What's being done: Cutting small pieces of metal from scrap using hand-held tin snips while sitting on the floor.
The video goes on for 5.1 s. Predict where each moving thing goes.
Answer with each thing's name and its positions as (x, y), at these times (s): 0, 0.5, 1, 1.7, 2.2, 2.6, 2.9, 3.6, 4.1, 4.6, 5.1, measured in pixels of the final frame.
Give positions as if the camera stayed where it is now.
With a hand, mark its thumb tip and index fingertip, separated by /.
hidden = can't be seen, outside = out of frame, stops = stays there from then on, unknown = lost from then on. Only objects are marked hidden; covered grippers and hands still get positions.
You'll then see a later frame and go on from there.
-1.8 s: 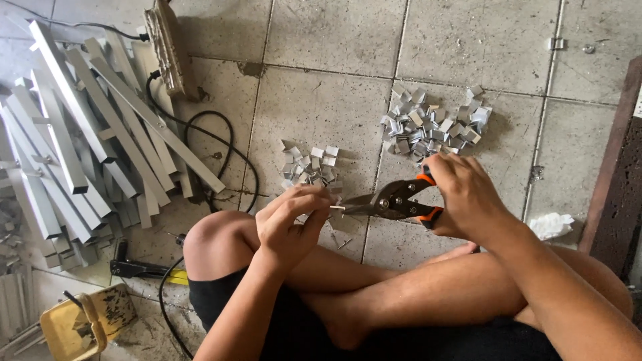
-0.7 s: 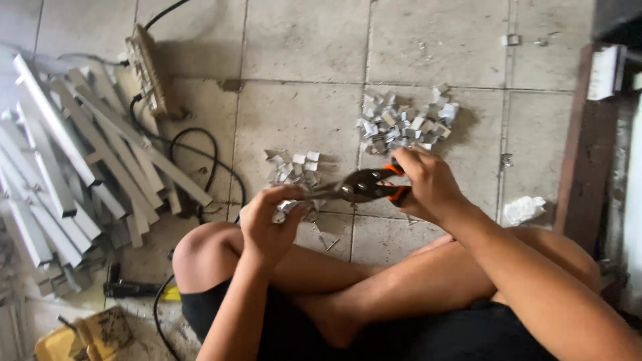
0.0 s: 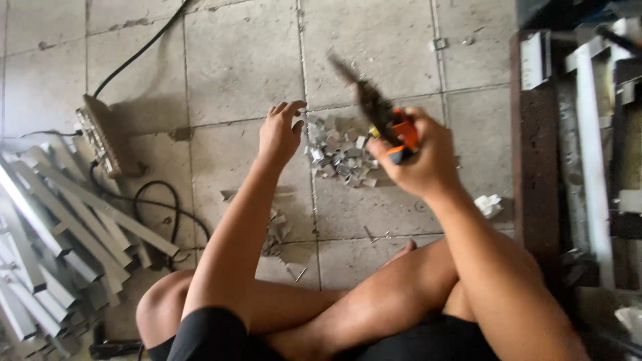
tin snips with orange and black handles: (377, 110) (354, 114) (333, 169) (335, 198) (337, 202) (329, 207) (345, 152) (368, 115) (344, 143) (333, 190) (326, 196)
small aluminium angle piece: hidden (310, 134) (271, 192) (236, 231) (229, 244) (239, 250) hidden hidden hidden hidden hidden
small aluminium angle piece: hidden hidden hidden hidden hidden hidden hidden (315, 140) (289, 168) (248, 214) (239, 225)
left hand: (300, 125)/(303, 107) (312, 134)/(313, 130) (269, 192)/(266, 185) (233, 227)/(227, 233) (224, 237)/(224, 244) (241, 245)/(234, 249) (248, 229)/(225, 212) (314, 144)/(318, 136) (283, 172)/(284, 169) (241, 210)/(239, 213) (234, 220)/(230, 224)
right hand: (371, 143)/(390, 125) (360, 145)/(377, 131) (355, 190)/(363, 145) (367, 194)/(350, 170) (365, 199)/(345, 163) (349, 194)/(340, 180) (359, 164)/(368, 145) (364, 145)/(393, 121) (353, 172)/(374, 137) (348, 202)/(350, 171) (346, 205)/(334, 173)

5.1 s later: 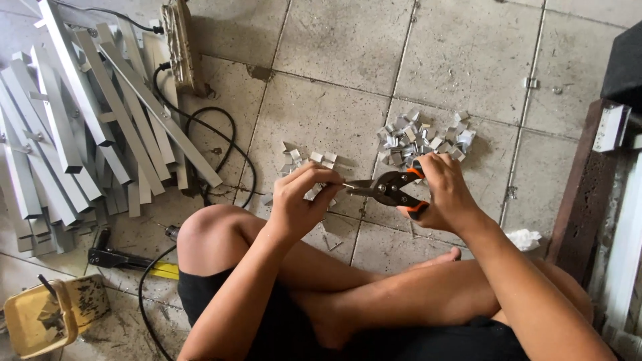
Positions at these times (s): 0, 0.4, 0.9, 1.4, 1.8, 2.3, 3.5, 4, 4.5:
tin snips with orange and black handles: (390, 190) (430, 153) (500, 117) (468, 120) (410, 171) (397, 182) (398, 185) (485, 125) (451, 128)
small aluminium angle piece: (346, 186) (324, 185) hidden hidden hidden hidden hidden hidden hidden
small aluminium angle piece: hidden hidden hidden (388, 133) (351, 173) (340, 175) (338, 186) hidden hidden
left hand: (340, 179)/(340, 181) (321, 182)/(320, 179) (364, 154)/(365, 142) (384, 129)/(385, 127) (342, 166)/(342, 164) (334, 179)/(337, 168) (336, 184)/(335, 183) (333, 177)/(334, 157) (367, 147)/(366, 141)
right hand: (407, 204)/(410, 170) (427, 175)/(450, 151) (458, 145)/(500, 130) (446, 155)/(487, 133) (424, 200)/(450, 158) (407, 208)/(428, 164) (423, 190)/(425, 173) (458, 156)/(494, 133) (445, 162)/(478, 134)

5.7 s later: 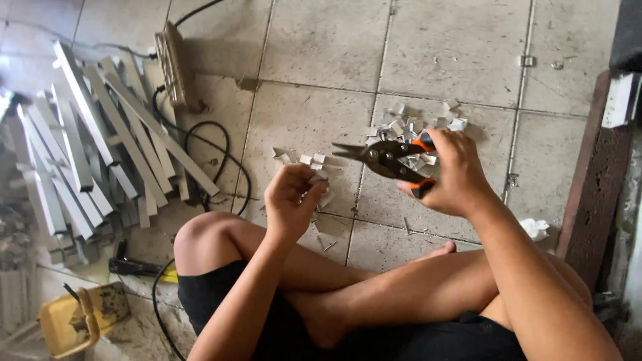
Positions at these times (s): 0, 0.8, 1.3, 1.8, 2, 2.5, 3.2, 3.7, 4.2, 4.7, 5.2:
tin snips with orange and black handles: (387, 160) (378, 181) (379, 184) (380, 184) (384, 173) (368, 184) (383, 172) (474, 99) (425, 111) (367, 182) (367, 194)
small aluminium angle piece: (319, 178) (310, 188) (311, 189) (308, 187) (304, 179) (300, 184) (299, 179) hidden hidden hidden hidden
small aluminium angle piece: hidden hidden hidden hidden hidden hidden hidden hidden (344, 144) (303, 181) (279, 192)
left hand: (317, 166)/(313, 152) (306, 187)/(301, 169) (308, 184)/(305, 179) (301, 183)/(302, 177) (302, 181)/(304, 169) (296, 184)/(297, 179) (298, 179)/(300, 177) (332, 161)/(331, 149) (352, 144)/(351, 140) (301, 179)/(304, 179) (272, 188)/(276, 195)
right hand: (395, 177)/(416, 138) (398, 193)/(400, 152) (396, 183)/(399, 167) (397, 189)/(399, 181) (395, 186)/(392, 161) (389, 194)/(383, 164) (402, 174)/(402, 158) (439, 130)/(477, 107) (418, 142)/(455, 108) (382, 204)/(397, 155) (390, 196)/(385, 174)

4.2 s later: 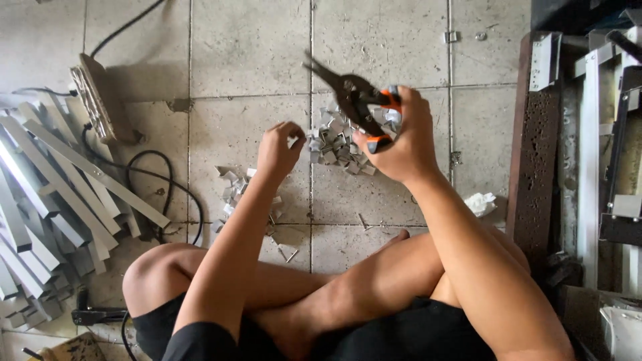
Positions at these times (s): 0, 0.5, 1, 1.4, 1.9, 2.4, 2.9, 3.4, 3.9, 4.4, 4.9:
tin snips with orange and black handles: (355, 99) (317, 180) (321, 192) (312, 194) (315, 193) (337, 122) (346, 103) (343, 106) (319, 163) (316, 181) (315, 192)
small aluminium angle piece: (295, 141) (239, 196) (207, 216) (204, 222) (204, 231) hidden hidden hidden hidden hidden hidden
small aluminium angle piece: hidden hidden hidden hidden hidden hidden hidden (315, 150) (256, 190) (241, 197) (231, 209)
left hand: (303, 140)/(301, 137) (238, 194)/(239, 194) (198, 214)/(206, 220) (198, 223)/(208, 223) (194, 232)/(206, 232) (243, 199)/(240, 194) (260, 184)/(253, 168) (314, 154)/(315, 145) (252, 192)/(256, 188) (238, 196)/(232, 193) (230, 206)/(229, 205)
right hand: (356, 132)/(383, 92) (335, 200)/(340, 147) (344, 190)/(334, 169) (337, 198)/(325, 160) (343, 186)/(331, 164) (361, 142)/(366, 103) (348, 137)/(371, 137) (351, 141)/(372, 150) (343, 188)/(354, 158) (331, 202)/(336, 152) (331, 203)/(330, 165)

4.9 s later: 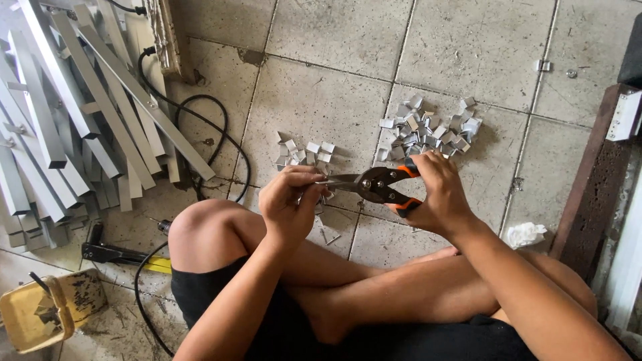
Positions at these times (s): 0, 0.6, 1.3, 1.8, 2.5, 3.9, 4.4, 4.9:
tin snips with orange and black handles: (377, 186) (379, 192) (400, 160) (490, 107) (403, 130) (367, 198) (370, 194) (371, 191)
small aluminium angle piece: hidden hidden hidden hidden (362, 146) (332, 193) (327, 192) (324, 190)
left hand: (323, 180)/(322, 178) (322, 188)/(323, 189) (320, 178)/(323, 177) (341, 142)/(336, 128) (357, 145)/(357, 142) (328, 183)/(322, 203) (322, 188)/(303, 195) (319, 186)/(304, 194)
right hand: (390, 200)/(404, 163) (388, 209)/(399, 162) (411, 174)/(425, 142) (456, 136)/(500, 114) (419, 161)/(447, 122) (382, 212)/(389, 175) (415, 196)/(404, 167) (415, 199)/(404, 169)

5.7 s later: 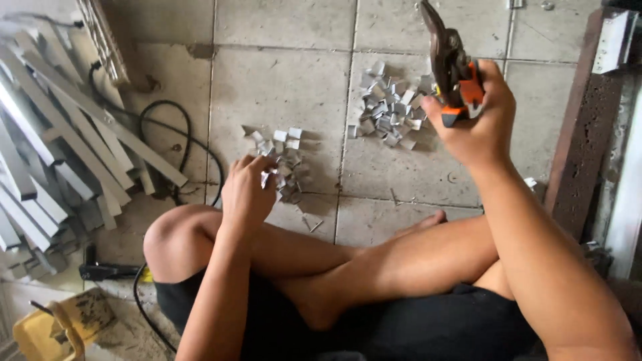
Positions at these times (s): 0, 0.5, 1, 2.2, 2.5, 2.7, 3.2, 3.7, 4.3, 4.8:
tin snips with orange and black handles: (450, 66) (400, 90) (376, 116) (360, 169) (360, 169) (361, 169) (377, 123) (410, 79) (345, 159) (352, 169)
small aluminium angle piece: hidden (343, 130) (315, 155) (284, 180) (281, 186) (283, 186) hidden hidden hidden hidden
small aluminium angle piece: hidden hidden hidden hidden hidden hidden hidden hidden (296, 166) (275, 185)
left hand: (271, 178)/(274, 165) (346, 135)/(347, 123) (316, 156)/(316, 147) (282, 175)/(266, 190) (280, 186)/(260, 195) (280, 181)/(263, 195) (280, 174)/(280, 164) (370, 145)/(350, 133) (291, 166)/(288, 166) (279, 186)/(273, 186)
right hand: (430, 103)/(453, 77) (408, 122)/(431, 113) (385, 164)/(408, 152) (394, 169)/(383, 136) (398, 159)/(384, 131) (400, 156)/(384, 127) (407, 141)/(411, 103) (422, 108)/(460, 73) (377, 178)/(383, 121) (393, 159)/(386, 137)

